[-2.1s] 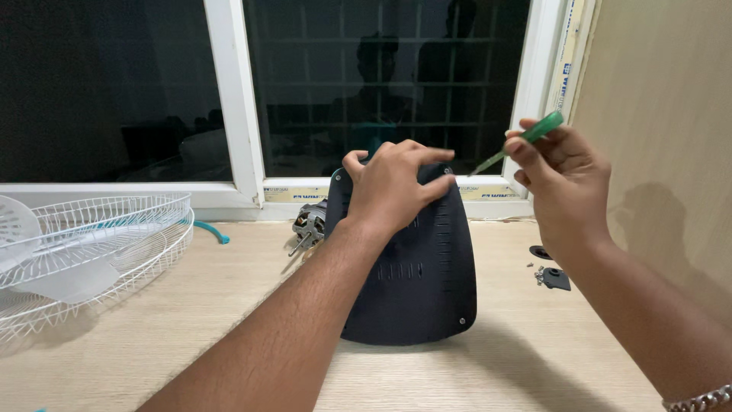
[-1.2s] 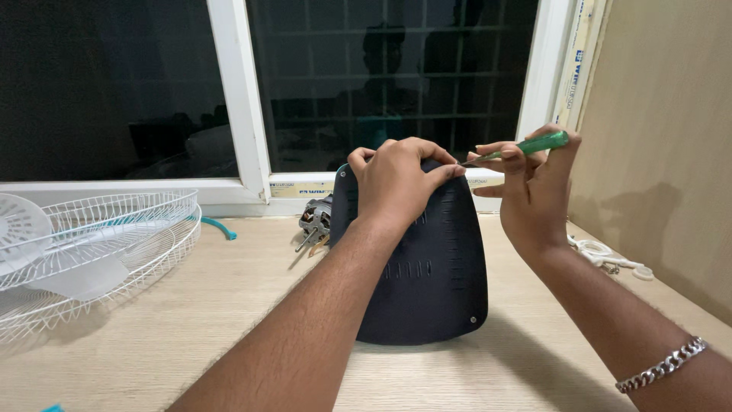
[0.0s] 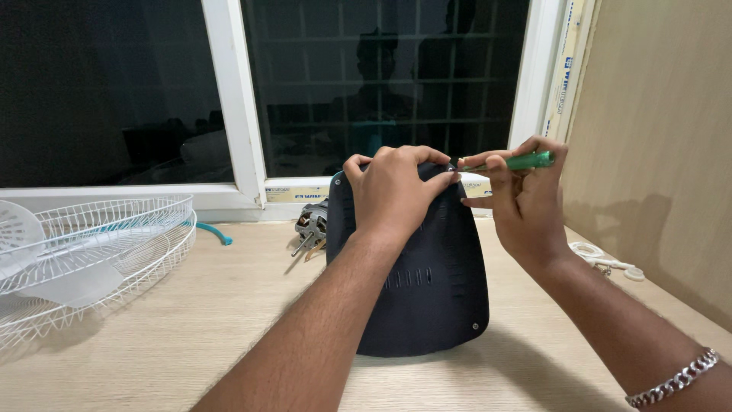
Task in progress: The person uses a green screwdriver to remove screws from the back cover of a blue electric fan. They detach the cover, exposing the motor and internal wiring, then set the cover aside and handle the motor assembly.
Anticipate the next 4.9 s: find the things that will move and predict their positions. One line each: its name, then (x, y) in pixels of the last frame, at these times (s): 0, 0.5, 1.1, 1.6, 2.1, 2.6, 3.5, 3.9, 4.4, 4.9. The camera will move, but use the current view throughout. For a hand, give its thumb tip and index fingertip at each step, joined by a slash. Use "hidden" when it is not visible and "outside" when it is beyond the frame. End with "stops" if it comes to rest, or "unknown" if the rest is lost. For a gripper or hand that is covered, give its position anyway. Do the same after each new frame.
green screwdriver: (510, 164) (507, 167) (501, 151) (505, 145) (496, 153) (480, 152) (481, 153) (486, 154) (491, 145) (486, 150)
left hand: (452, 180)/(441, 172) (448, 175)/(443, 174) (442, 184)/(420, 166) (457, 194)/(427, 166) (466, 186)/(440, 173) (457, 185)/(443, 176) (456, 182)/(451, 161) (459, 184)/(455, 167) (461, 186)/(455, 169) (466, 185)/(454, 175)
right hand: (493, 158)/(512, 151) (487, 178)/(503, 169) (483, 162)/(509, 149) (488, 146)/(511, 122) (509, 163)/(513, 94) (491, 157)/(479, 125) (497, 157)/(495, 106) (496, 153)/(492, 104) (496, 153)/(500, 105) (473, 162)/(473, 136)

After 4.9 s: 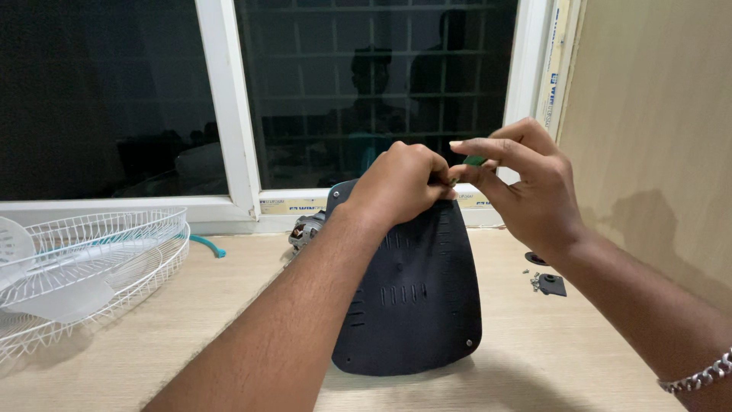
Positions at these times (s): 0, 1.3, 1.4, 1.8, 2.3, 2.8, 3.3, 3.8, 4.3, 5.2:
green screwdriver: (474, 161) (473, 172) (470, 170) (485, 161) (489, 173) (481, 176) (482, 178) (473, 170) (465, 166) (478, 171)
blue fan base with black bottom cover: (400, 272) (397, 270) (396, 270) (400, 271) (376, 270) (374, 270) (392, 273) stops
left hand: (456, 195)/(445, 185) (447, 193)/(441, 189) (448, 194)/(443, 187) (448, 192)/(451, 178) (440, 207)/(435, 179) (430, 208)/(414, 183) (445, 203)/(425, 183) stops
right hand: (462, 173)/(461, 149) (477, 184)/(466, 146) (474, 183)/(463, 145) (470, 174)/(478, 156) (474, 182)/(486, 168) (472, 179)/(486, 165) (471, 187)/(477, 170) (467, 183)/(474, 141) (473, 177)/(453, 135) (461, 182)/(482, 166)

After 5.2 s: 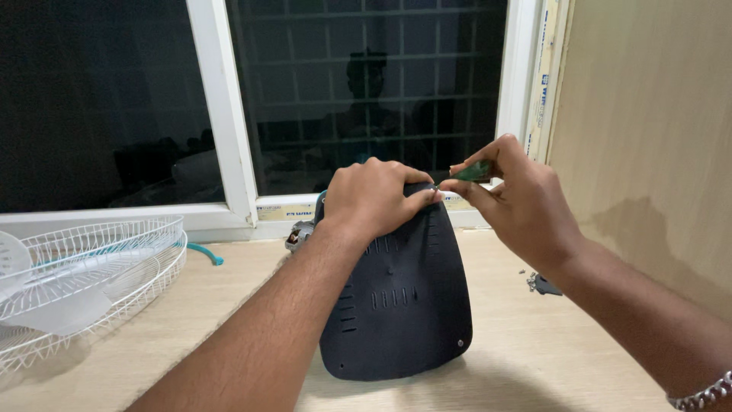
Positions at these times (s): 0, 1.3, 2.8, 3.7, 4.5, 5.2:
green screwdriver: (469, 174) (599, 304) (606, 322) stops
blue fan base with black bottom cover: (391, 277) (369, 270) (414, 251) (411, 269) (426, 270) (384, 288)
left hand: (443, 202)/(424, 187) (352, 180)/(289, 138) (373, 293)/(345, 238) (366, 274)/(349, 242) (370, 264)/(388, 258) (291, 241)/(336, 255)
right hand: (456, 183)/(476, 168) (581, 301)/(582, 295) (461, 274)/(484, 221) (469, 269)/(480, 233) (464, 256)/(506, 221) (450, 275)/(452, 247)

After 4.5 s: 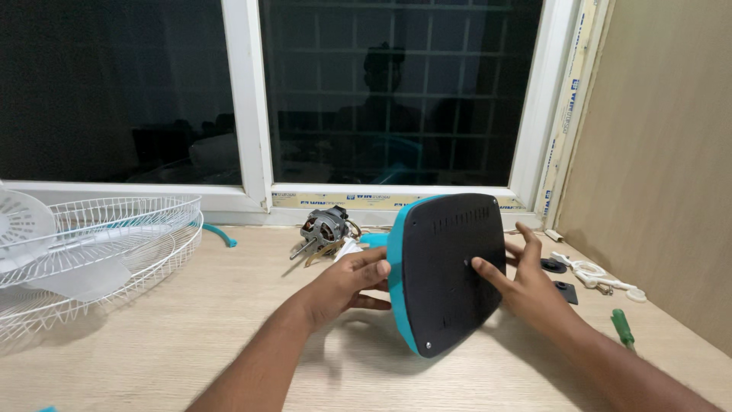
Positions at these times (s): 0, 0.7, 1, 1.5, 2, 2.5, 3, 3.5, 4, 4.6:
blue fan base with black bottom cover: (444, 269) (401, 283) (397, 282) (340, 281) (318, 293) (299, 293) (204, 235) stops
fan motor assembly with wires: (325, 228) (325, 228) (325, 228) (325, 228) (325, 228) (325, 228) (325, 228) (325, 228) (323, 205) (356, 202)
left hand: (388, 259)/(404, 255) (313, 230)/(352, 248) (292, 217)/(323, 232) (281, 215)/(295, 228) (299, 187)/(284, 166) (320, 277)/(348, 233) (300, 220)/(291, 193) (356, 224)/(313, 193) (330, 227)/(304, 212) (330, 237)/(356, 214)
right hand: (479, 260)/(524, 228) (464, 277)/(466, 249) (445, 275)/(466, 254) (423, 328)/(413, 279) (411, 291)/(405, 275) (389, 286)/(396, 266) (369, 289)/(363, 269) (401, 267)/(403, 264) (410, 262)/(413, 261) (414, 261)/(417, 261)

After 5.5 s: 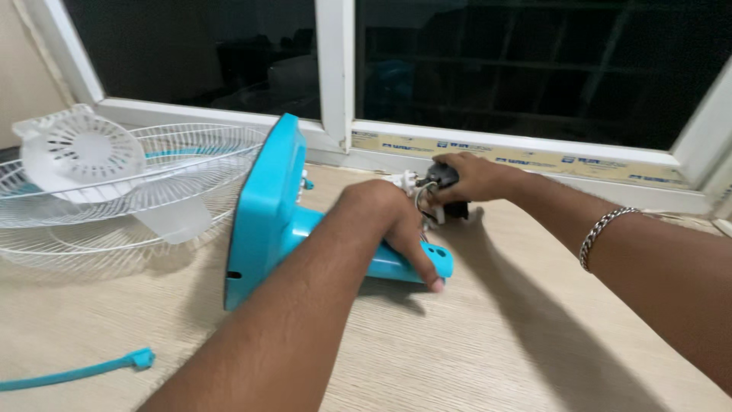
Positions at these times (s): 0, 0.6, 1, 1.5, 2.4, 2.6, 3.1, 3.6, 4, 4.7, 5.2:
blue fan base with black bottom cover: (286, 227) (288, 228) (322, 211) (332, 213) (332, 205) (336, 199) (333, 200) (340, 204) (345, 201) (352, 208) (361, 209)
fan motor assembly with wires: (448, 191) (485, 210) (595, 248) (636, 288) (710, 316) stops
left hand: (428, 297)/(400, 245) (402, 290)/(412, 239) (413, 288)/(441, 242) (464, 231)/(445, 217) (408, 213)/(400, 226) (409, 211)/(404, 215) (404, 204)/(399, 211) (415, 216)/(412, 218) (428, 221)/(416, 224) (438, 225)/(426, 228) (452, 230)/(434, 236)
right hand: (427, 206)/(435, 157) (471, 196)/(475, 174) (559, 232)/(559, 202) (564, 273)/(573, 226) (493, 280)/(500, 284) (500, 270)/(497, 268) (511, 273)/(510, 274) (498, 303)/(503, 250) (528, 288)/(503, 256) (546, 327)/(533, 259) (556, 285)/(543, 279)

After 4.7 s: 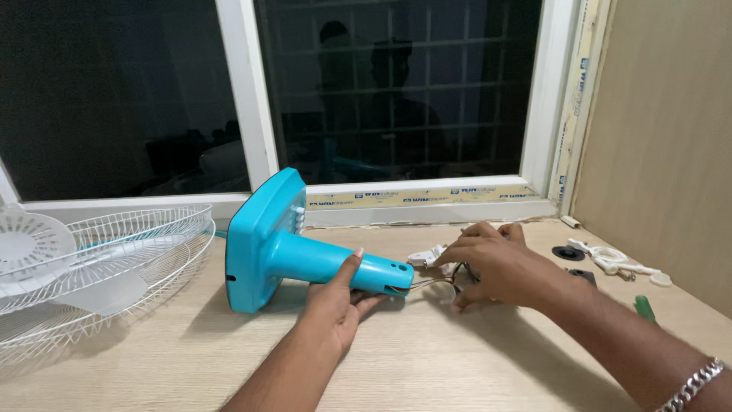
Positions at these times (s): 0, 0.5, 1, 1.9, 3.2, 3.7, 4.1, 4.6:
blue fan base with black bottom cover: (286, 250) (294, 250) (286, 248) (301, 248) (295, 245) stops
fan motor assembly with wires: (486, 265) (486, 265) (486, 269) (485, 275) (456, 271) (450, 269) (452, 268) (457, 270)
left hand: (359, 252)/(354, 258) (371, 254)/(362, 264) (361, 251)/(353, 260) (364, 261)/(358, 294) unknown
right hand: (452, 316)/(436, 266) (454, 282)/(448, 280) (436, 279)/(439, 270) (493, 322)/(486, 226) (447, 309)/(455, 237) (446, 309)/(454, 235) (468, 308)/(465, 240) (462, 301)/(473, 246)

